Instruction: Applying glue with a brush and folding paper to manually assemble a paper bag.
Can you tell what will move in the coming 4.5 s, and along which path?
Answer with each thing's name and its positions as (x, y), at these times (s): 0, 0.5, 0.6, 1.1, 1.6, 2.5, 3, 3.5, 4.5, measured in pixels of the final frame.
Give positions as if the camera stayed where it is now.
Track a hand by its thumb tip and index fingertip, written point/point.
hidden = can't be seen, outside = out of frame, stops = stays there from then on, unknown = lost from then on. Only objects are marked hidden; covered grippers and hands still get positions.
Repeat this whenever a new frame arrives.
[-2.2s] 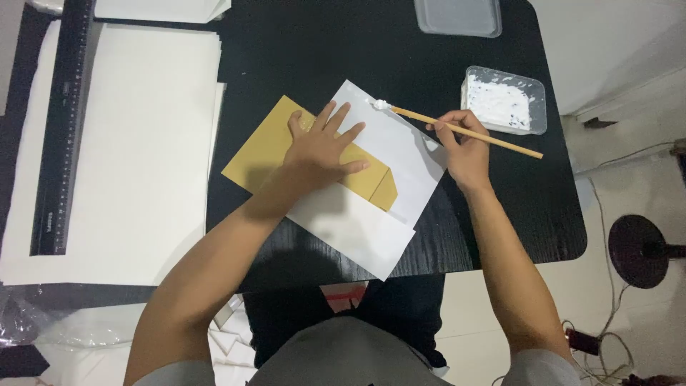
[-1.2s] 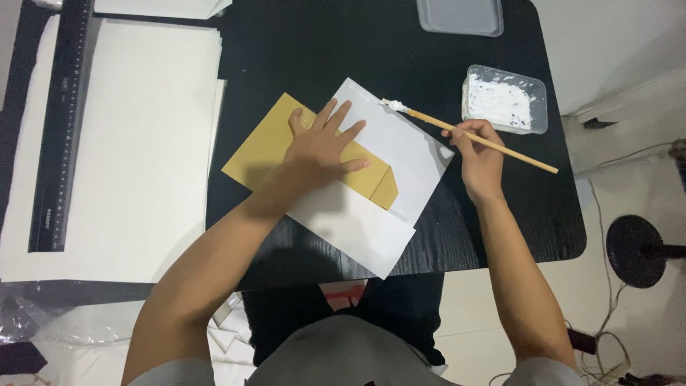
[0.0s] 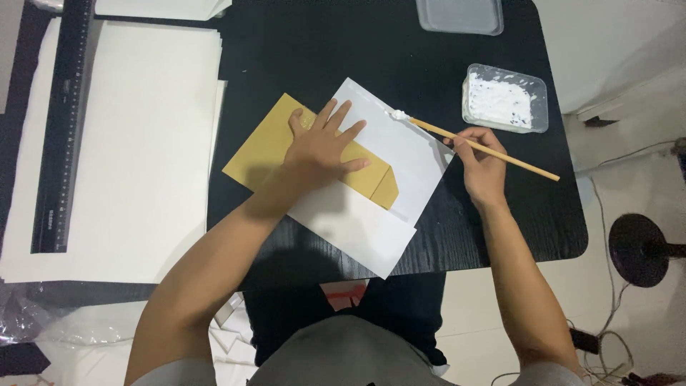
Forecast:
long wooden glue brush: (475, 145) (458, 130) (457, 129) (478, 142) (482, 138) (476, 145) (459, 124) (495, 149) (490, 155)
right hand: (453, 136)/(455, 134) (436, 121)/(437, 119) (435, 121)/(436, 119) (462, 133)/(460, 133) (471, 125)/(460, 124) (457, 135)/(455, 135) (450, 117)/(445, 119) (483, 141)/(479, 142) (471, 145)/(467, 146)

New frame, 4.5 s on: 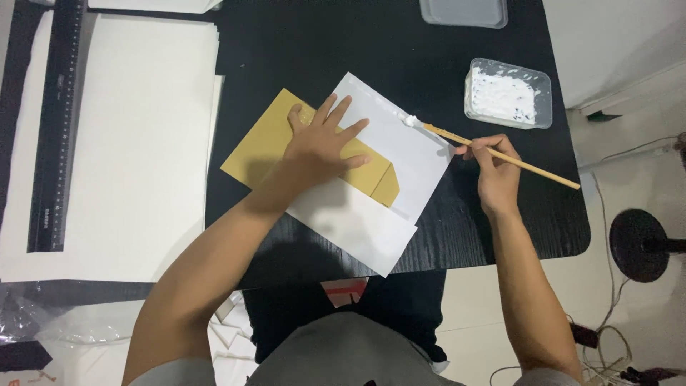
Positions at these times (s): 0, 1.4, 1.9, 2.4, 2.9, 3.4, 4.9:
long wooden glue brush: (493, 152) (501, 157) (501, 159) (497, 152) (514, 168) (507, 159) (527, 102)
right hand: (474, 142)/(470, 143) (491, 149)/(486, 149) (484, 150)/(479, 151) (486, 143)/(482, 143) (502, 159)/(499, 156) (490, 150)/(487, 147) (500, 101)/(489, 100)

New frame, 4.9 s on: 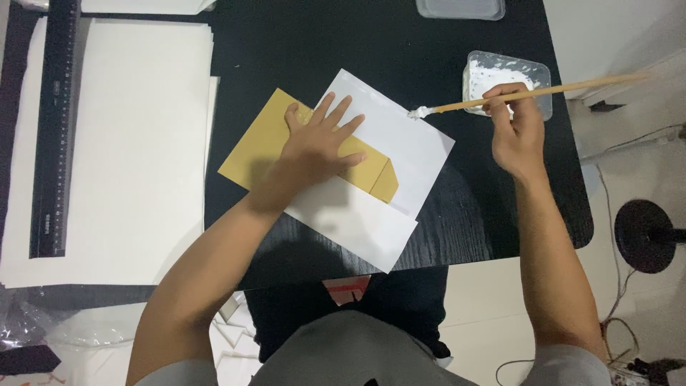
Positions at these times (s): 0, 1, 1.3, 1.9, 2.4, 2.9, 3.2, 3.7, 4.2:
long wooden glue brush: (525, 94) (538, 102) (549, 100) (547, 101) (530, 112) (539, 120) (549, 139) (544, 148) (557, 149)
right hand: (497, 94)/(486, 93) (504, 102)/(493, 103) (518, 103)/(507, 105) (523, 97)/(517, 102) (509, 111)/(502, 113) (525, 111)/(517, 114) (536, 130)/(530, 131) (525, 136)/(521, 144) (539, 137)/(532, 143)

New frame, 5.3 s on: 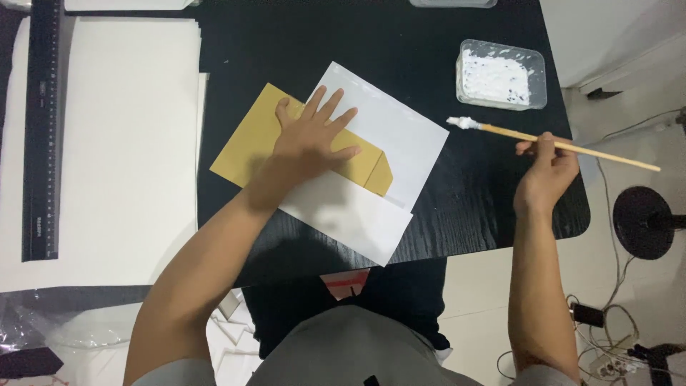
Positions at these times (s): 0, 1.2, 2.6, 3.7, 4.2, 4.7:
long wooden glue brush: (553, 144) (535, 138) (560, 148) (560, 153) (589, 126) (568, 117)
right hand: (548, 133)/(539, 138) (519, 130)/(516, 130) (537, 144)/(535, 141) (529, 144)/(530, 145) (582, 114)/(575, 119) (568, 109)/(560, 113)

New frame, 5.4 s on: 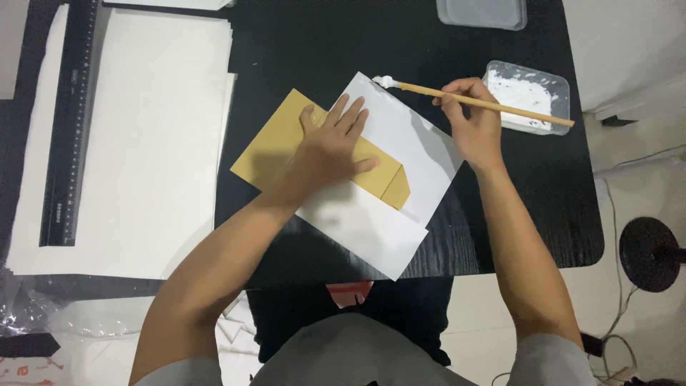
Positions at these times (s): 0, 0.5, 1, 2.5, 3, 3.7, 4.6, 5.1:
long wooden glue brush: (474, 102) (455, 91) (450, 94) (480, 80) (460, 80) (487, 63) (489, 61) (497, 63)
right hand: (444, 94)/(443, 90) (425, 85)/(422, 80) (421, 90)/(417, 85) (446, 65)/(446, 65) (418, 77)/(415, 75) (440, 63)/(437, 71) (443, 69)/(439, 75) (448, 67)/(443, 75)

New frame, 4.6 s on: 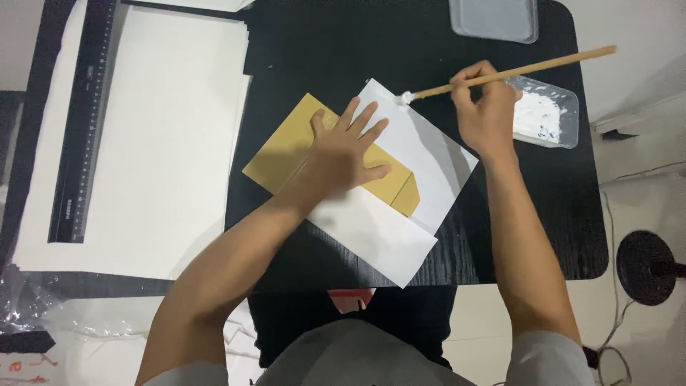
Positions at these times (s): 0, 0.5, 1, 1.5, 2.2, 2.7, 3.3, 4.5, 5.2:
long wooden glue brush: (506, 74) (514, 77) (526, 76) (526, 81) (520, 89) (520, 98) (545, 104) (543, 133) (567, 130)
right hand: (459, 80)/(455, 86) (464, 78)/(459, 86) (475, 76)/(471, 86) (476, 79)/(473, 87) (475, 90)/(469, 99) (471, 100)/(467, 103) (496, 109)/(491, 114) (499, 122)/(495, 120) (512, 126)/(510, 123)

